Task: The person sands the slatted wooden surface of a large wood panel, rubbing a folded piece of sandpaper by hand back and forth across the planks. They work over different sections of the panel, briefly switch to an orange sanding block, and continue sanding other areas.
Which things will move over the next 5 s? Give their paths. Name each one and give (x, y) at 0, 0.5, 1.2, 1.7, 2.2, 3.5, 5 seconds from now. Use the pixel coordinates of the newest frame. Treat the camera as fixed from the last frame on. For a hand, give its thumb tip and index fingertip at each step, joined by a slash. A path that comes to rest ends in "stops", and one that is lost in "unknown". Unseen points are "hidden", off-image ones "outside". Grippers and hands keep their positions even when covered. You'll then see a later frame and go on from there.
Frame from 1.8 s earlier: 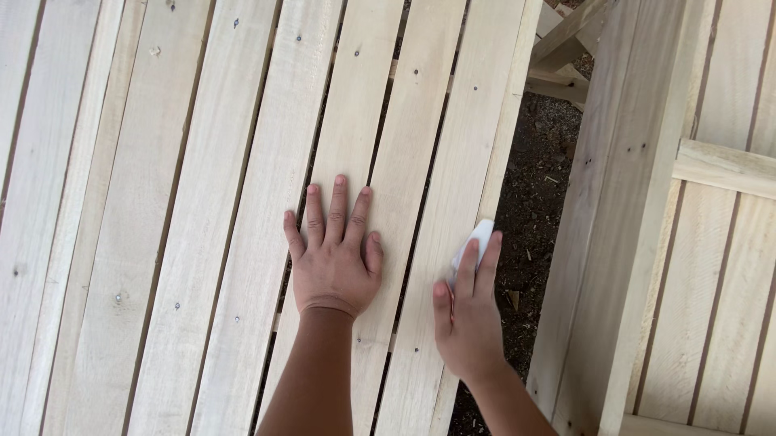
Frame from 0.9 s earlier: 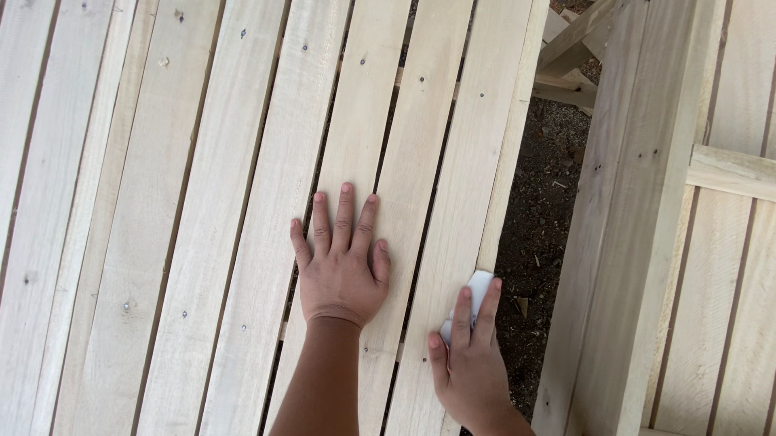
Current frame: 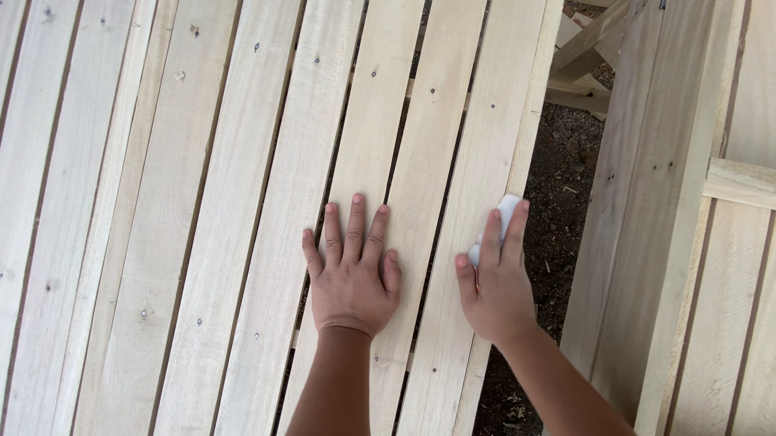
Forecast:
folded white-backed sandpaper: (497, 229) (481, 293) (503, 204) (517, 140) (452, 334) (454, 112) (459, 89)
left hand: (390, 253)/(381, 206) (390, 250)/(382, 203) (392, 248)/(382, 201) (394, 249)/(385, 203) (395, 249)/(386, 203) (342, 229)/(314, 188) (340, 221)/(323, 176)
right hand: (463, 254)/(503, 212) (446, 325)/(482, 281) (465, 236)/(505, 198) (478, 166)/(521, 127) (397, 363)/(426, 307) (400, 132)/(437, 83) (405, 107)/(442, 63)

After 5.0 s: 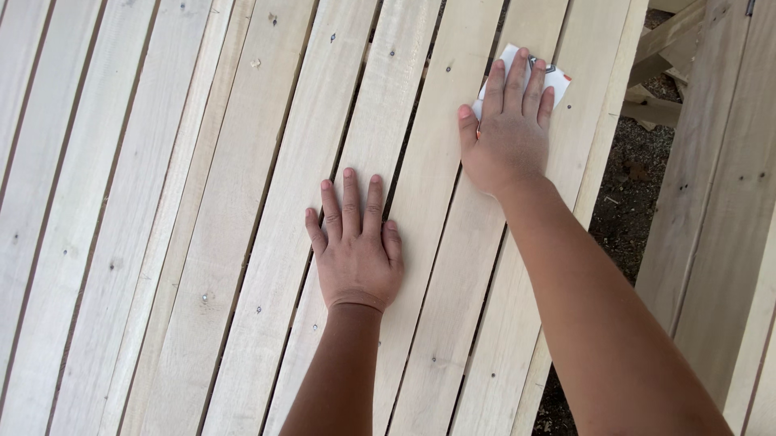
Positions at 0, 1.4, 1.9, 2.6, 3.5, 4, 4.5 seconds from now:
folded white-backed sandpaper: (519, 92) (493, 184) (454, 321) (466, 268) (449, 330) (511, 94) (484, 197)
right hand: (461, 109)/(501, 65) (441, 204)/(482, 157) (404, 349)/(435, 296) (414, 294)/(443, 244) (399, 350)/(431, 297) (455, 113)/(490, 67) (426, 210)/(463, 162)

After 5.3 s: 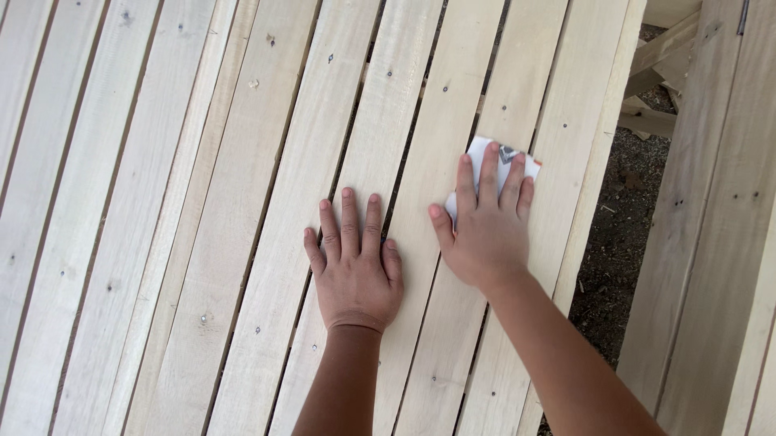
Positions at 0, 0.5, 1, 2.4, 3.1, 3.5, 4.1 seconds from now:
folded white-backed sandpaper: (493, 182) (462, 311) (505, 142) (492, 171) (504, 143) (463, 293) (452, 336)
right hand: (433, 206)/(470, 159) (410, 330)/(441, 279) (450, 167)/(485, 120) (434, 186)/(475, 142) (449, 160)/(489, 119) (409, 309)/(445, 263) (399, 355)/(427, 301)

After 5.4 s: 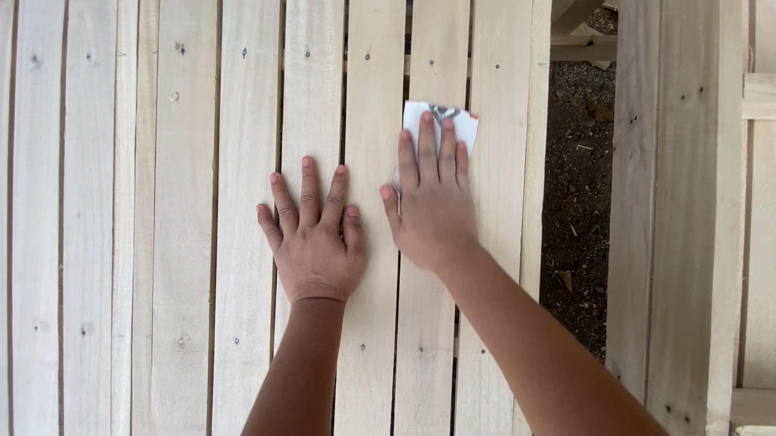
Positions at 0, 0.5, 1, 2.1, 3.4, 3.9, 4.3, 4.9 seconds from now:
folded white-backed sandpaper: (436, 149) (441, 111) (435, 322) (447, 83) (386, 317) (386, 181) (394, 128) (390, 246)
left hand: (351, 207)/(339, 167) (353, 208)/(342, 170) (352, 206)/(342, 168) (355, 210)/(346, 171) (308, 233)/(291, 194) (314, 230)/(295, 194) (315, 235)/(292, 198) (324, 236)/(292, 190)
right hand: (380, 184)/(407, 128) (380, 140)/(412, 84) (382, 353)/(406, 291) (391, 114)/(416, 61) (349, 353)/(354, 297) (337, 214)/(362, 160) (330, 153)/(365, 94) (334, 272)/(360, 215)

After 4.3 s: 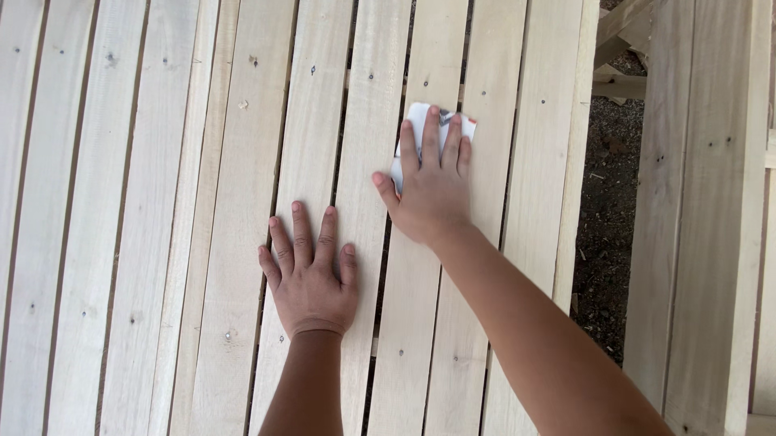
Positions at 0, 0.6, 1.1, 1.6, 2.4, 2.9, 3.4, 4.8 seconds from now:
folded white-backed sandpaper: (434, 150) (421, 260) (413, 278) (429, 139) (425, 174) (444, 98) (412, 290) (416, 266)
right hand: (373, 169)/(409, 117) (367, 282)/(394, 229) (364, 295)/(384, 242) (375, 152)/(403, 103) (377, 199)/(404, 152) (387, 115)/(418, 69) (360, 314)/(382, 260) (369, 289)/(390, 237)

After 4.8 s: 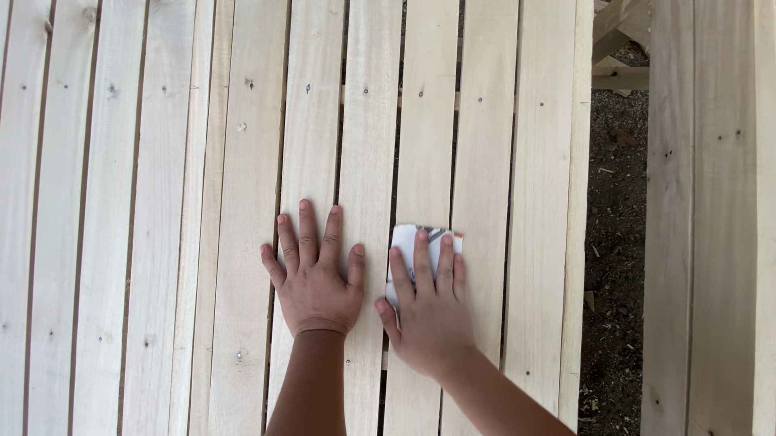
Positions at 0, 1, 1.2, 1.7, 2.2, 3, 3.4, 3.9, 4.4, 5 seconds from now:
folded white-backed sandpaper: (423, 272) (453, 101) (443, 262) (480, 94) (387, 221) (394, 225) (384, 230) (386, 234) (355, 252) (346, 259)
left hand: (357, 247)/(333, 208) (356, 244)/(332, 207) (358, 244)/(334, 204) (357, 242)/(334, 202) (357, 249)/(354, 210) (442, 271)/(421, 225) (428, 279)/(425, 210) (420, 271)/(395, 227) (375, 289)/(373, 230) (383, 278)/(371, 231)
right hand: (377, 298)/(396, 245) (403, 129)/(425, 82) (401, 294)/(412, 239) (432, 116)/(458, 73) (444, 195)/(481, 123) (490, 183)/(532, 141) (486, 192)/(527, 150) (484, 191)/(518, 147) (481, 180)/(510, 133) (482, 177)/(511, 132)

